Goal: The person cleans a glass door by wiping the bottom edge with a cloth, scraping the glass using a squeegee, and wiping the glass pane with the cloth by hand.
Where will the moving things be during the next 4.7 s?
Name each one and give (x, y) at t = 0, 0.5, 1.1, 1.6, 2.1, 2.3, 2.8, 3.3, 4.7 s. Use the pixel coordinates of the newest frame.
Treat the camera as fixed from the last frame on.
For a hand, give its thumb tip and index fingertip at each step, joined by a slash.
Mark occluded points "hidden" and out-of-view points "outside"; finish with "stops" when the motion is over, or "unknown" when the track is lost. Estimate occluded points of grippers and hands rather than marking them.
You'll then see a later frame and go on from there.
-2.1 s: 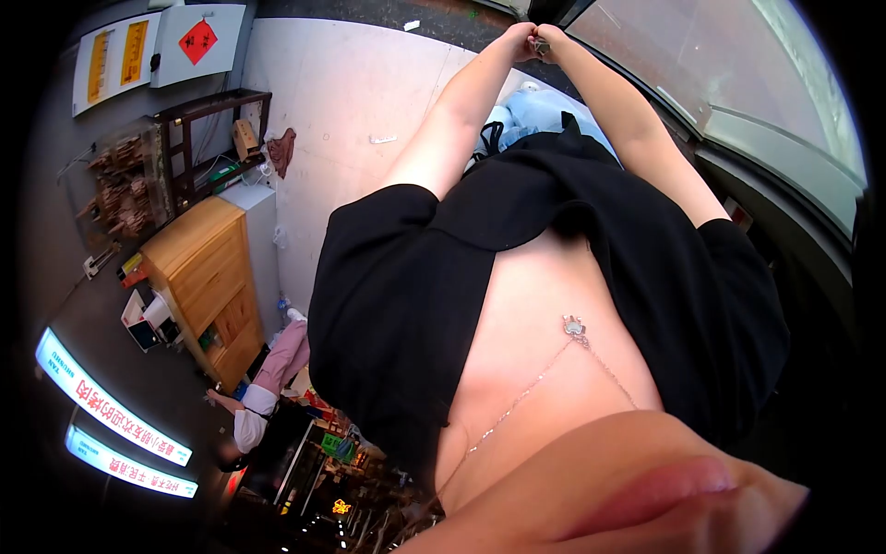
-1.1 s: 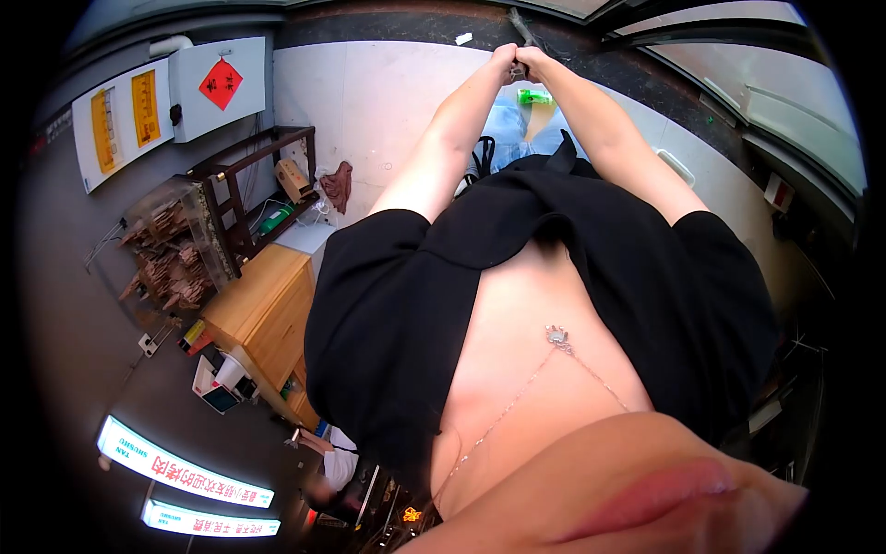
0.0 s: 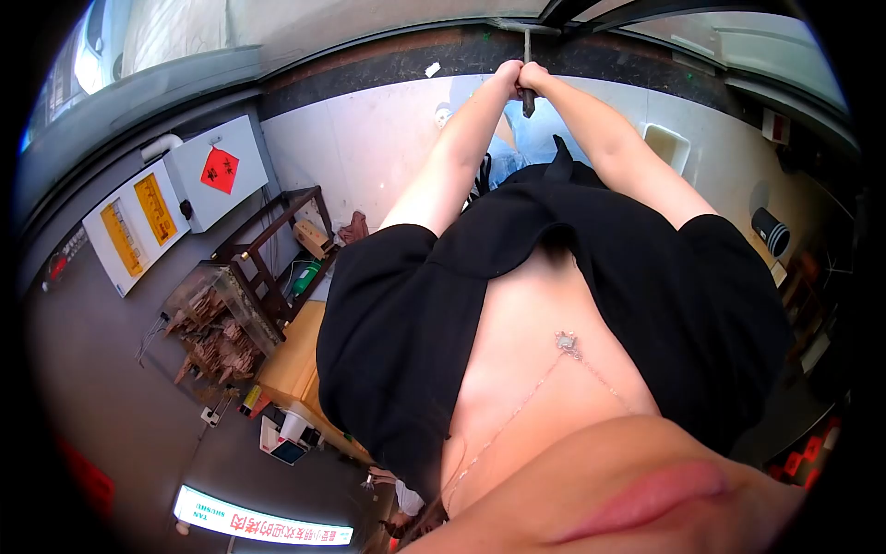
long-handled squeegee: (527, 57) (463, 56) (483, 62) (455, 62) (401, 71) (403, 63) (402, 76) (359, 82) (194, 140)
left hand: (527, 66)/(538, 71) (473, 67)/(481, 71) (491, 59)/(497, 73) (448, 64)/(462, 68) (428, 71)/(443, 69) (427, 64)/(443, 65) (428, 79)/(444, 76) (373, 76)/(376, 74) (205, 144)/(204, 139)
right hand: (521, 79)/(523, 79) (465, 83)/(468, 86) (479, 66)/(477, 69) (449, 74)/(449, 77) (422, 82)/(425, 85) (429, 79)/(433, 81) (430, 96)/(435, 95) (367, 83)/(368, 84) (199, 139)/(200, 142)

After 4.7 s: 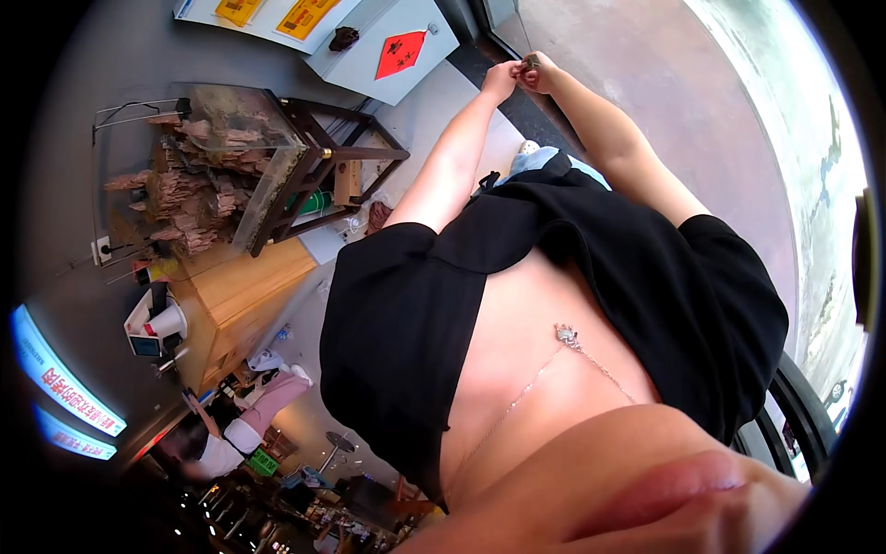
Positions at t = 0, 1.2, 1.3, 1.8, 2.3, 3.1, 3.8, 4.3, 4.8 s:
long-handled squeegee: (530, 64) (471, 16) (471, 14) (482, 12) (488, 10) (491, 30) outside stops
dark brown cloth: (343, 39) (343, 39) (343, 39) (343, 39) (343, 39) (343, 39) (343, 39) (338, 43) (431, 12)
left hand: (518, 75)/(520, 69) outside outside outside outside outside (366, 4)/(367, 0) (348, 30)/(344, 29) (425, 3)/outside
right hand: (522, 62)/(518, 66) outside outside outside outside outside (388, 9)/(393, 8) (396, 16)/(403, 15) (438, 13)/(445, 17)

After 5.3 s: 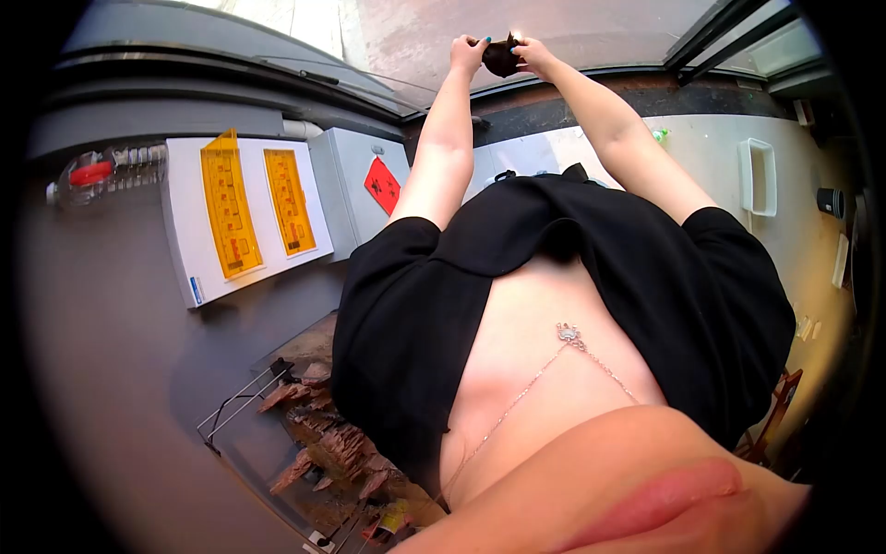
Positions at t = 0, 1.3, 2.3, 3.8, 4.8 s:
dark brown cloth: (503, 57) (581, 39) (560, 71) (540, 81) (522, 80)
left hand: (488, 40)/(478, 46) (573, 30)/(571, 32) (532, 72)/(529, 76) (533, 83)/(534, 83) (523, 81)/(527, 79)
right hand: (512, 51)/(509, 46) (582, 31)/(581, 28) (562, 67)/(563, 64) (547, 71)/(542, 72) (529, 73)/(525, 74)

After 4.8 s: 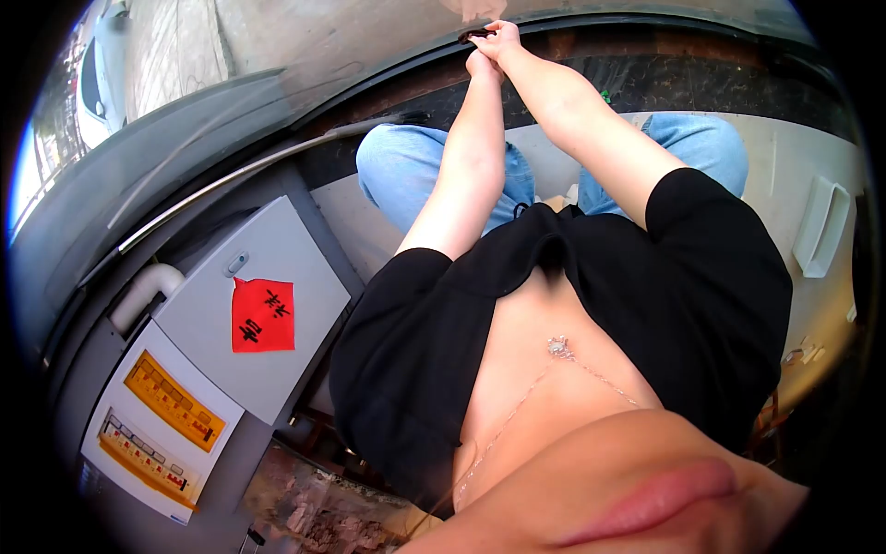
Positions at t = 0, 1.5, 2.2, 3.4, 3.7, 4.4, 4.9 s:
dark brown cloth: (478, 36) (598, 16) (636, 17) (673, 19) (722, 29) (701, 25) (743, 36)
left hand: (479, 41)/(487, 35) (511, 13)/(518, 14) (598, 3)/(596, 14) (657, 15)/(664, 17) (703, 26)/(687, 15) (693, 27)/(695, 24) (745, 43)/(743, 34)
right hand: (490, 24)/(484, 24) (615, 5)/(607, 4) (650, 7)/(639, 5) (689, 14)/(673, 8) (741, 31)/(729, 22) (712, 22)/(706, 19) (746, 35)/(741, 32)

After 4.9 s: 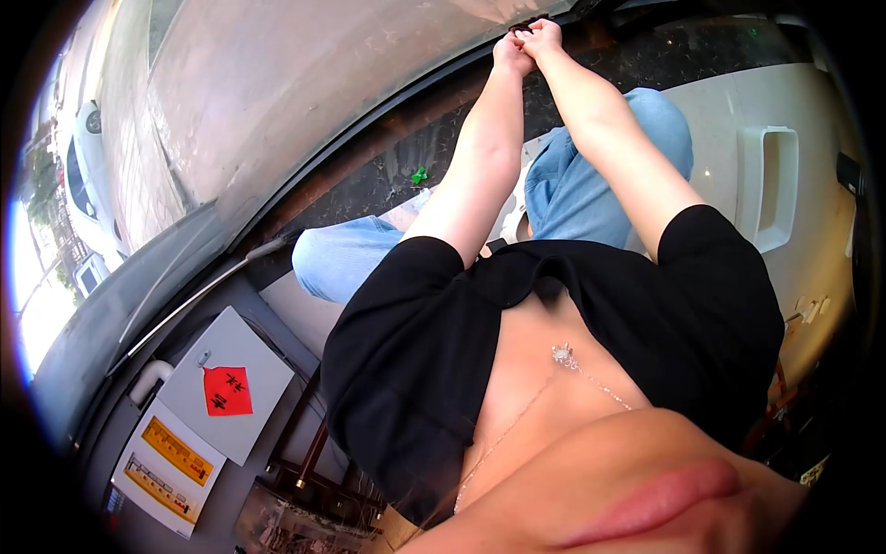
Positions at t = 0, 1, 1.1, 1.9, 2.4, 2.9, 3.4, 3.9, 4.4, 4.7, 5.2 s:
dark brown cloth: (525, 28) (409, 90) (409, 89) (349, 133) (394, 104) (388, 107) (441, 78) (425, 88) (402, 101) (412, 101) (396, 127)
left hand: (522, 38)/(518, 28) (399, 95)/(399, 89) (398, 94)/(399, 84) (350, 135)/(345, 134) (394, 113)/(393, 106) (395, 134)/(389, 112) (440, 103)/(442, 80) (428, 114)/(426, 88) (402, 126)/(398, 116) (399, 101)/(402, 101) (393, 136)/(393, 132)
right hand: (531, 23)/(530, 22) (427, 76)/(421, 78) (428, 75)/(423, 78) (434, 109)/(433, 105) (422, 124)/(401, 111) (408, 122)/(395, 107) (458, 99)/(450, 75) (447, 109)/(433, 84) (426, 119)/(412, 100) (415, 104)/(422, 99) (395, 124)/(400, 120)

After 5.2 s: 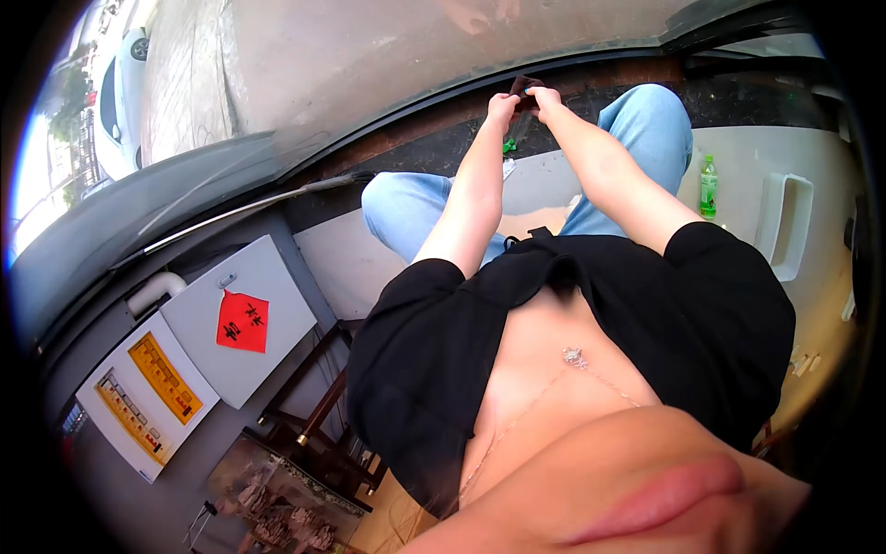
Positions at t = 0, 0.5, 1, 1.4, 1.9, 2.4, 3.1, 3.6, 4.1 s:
dark brown cloth: (523, 91) (343, 47) hidden hidden hidden hidden hidden hidden hidden
left hand: (518, 98)/(517, 95) (324, 66)/(323, 55) unknown
right hand: (526, 88)/(528, 87) (337, 40)/(384, 12) unknown

